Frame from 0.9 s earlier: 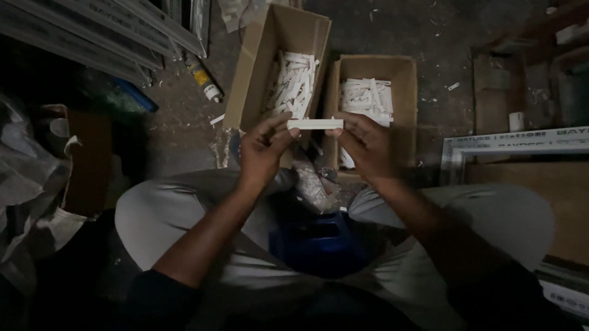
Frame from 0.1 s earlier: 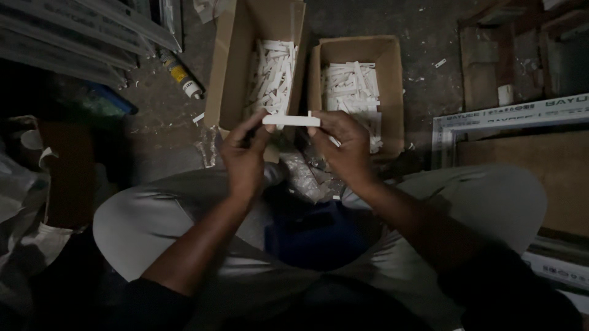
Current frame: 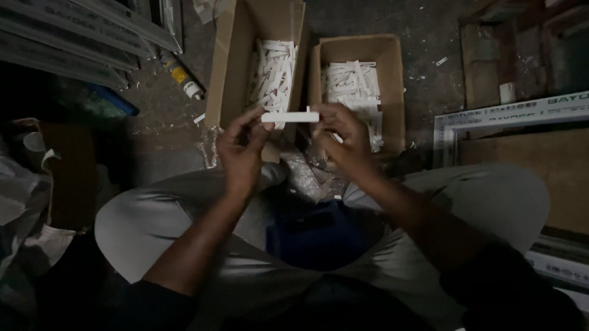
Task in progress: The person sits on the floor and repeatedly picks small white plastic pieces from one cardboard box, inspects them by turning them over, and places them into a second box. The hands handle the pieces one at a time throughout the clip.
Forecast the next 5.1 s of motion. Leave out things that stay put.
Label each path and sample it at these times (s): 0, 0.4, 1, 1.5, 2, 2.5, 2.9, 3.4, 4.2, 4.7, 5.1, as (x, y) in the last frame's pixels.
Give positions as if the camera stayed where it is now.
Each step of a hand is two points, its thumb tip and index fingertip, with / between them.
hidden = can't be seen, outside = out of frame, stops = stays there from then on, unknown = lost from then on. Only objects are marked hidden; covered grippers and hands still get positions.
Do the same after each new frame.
white plastic strip with pegs: (291, 115) (309, 142) (308, 147) (304, 134) (294, 129) (314, 110) (334, 94) (359, 74) stops
white plastic strip: (290, 118) (307, 144) (306, 150) (302, 136) (292, 130) (257, 109) (294, 127) hidden hidden hidden hidden
left hand: (271, 127)/(263, 110) (287, 140)/(289, 124) (288, 143)/(291, 127) (308, 164)/(308, 143) (301, 156)/(299, 136) (266, 142)/(265, 124) (288, 158)/(288, 137) (298, 166)/(296, 141) (273, 144)/(274, 141) (271, 72)/(268, 70) (270, 66)/(264, 66)
right hand: (316, 124)/(317, 106) (316, 138)/(307, 125) (313, 144)/(311, 143) (315, 135)/(312, 132) (306, 151)/(310, 155) (327, 134)/(330, 140) (364, 99)/(362, 85) (349, 120)/(347, 114) (356, 133)/(351, 110) (330, 206)/(309, 184) (328, 214)/(305, 191)

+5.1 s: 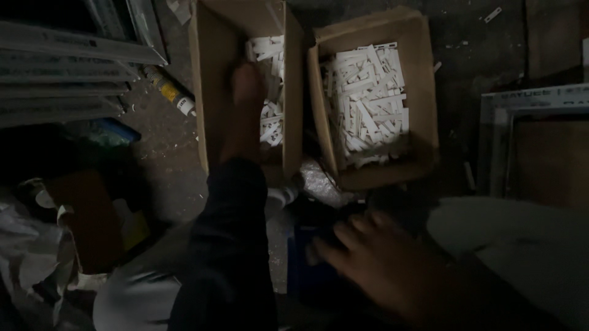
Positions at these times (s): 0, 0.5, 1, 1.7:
white plastic strip: hidden (248, 71) (306, 169) (291, 169)
left hand: (265, 65)/(258, 66) (239, 94)/(233, 86) (275, 190)/(273, 175) (266, 184)/(254, 163)
right hand: (344, 272)/(316, 241) (341, 202)/(334, 166) (333, 170)/(327, 149) (327, 170)/(326, 155)

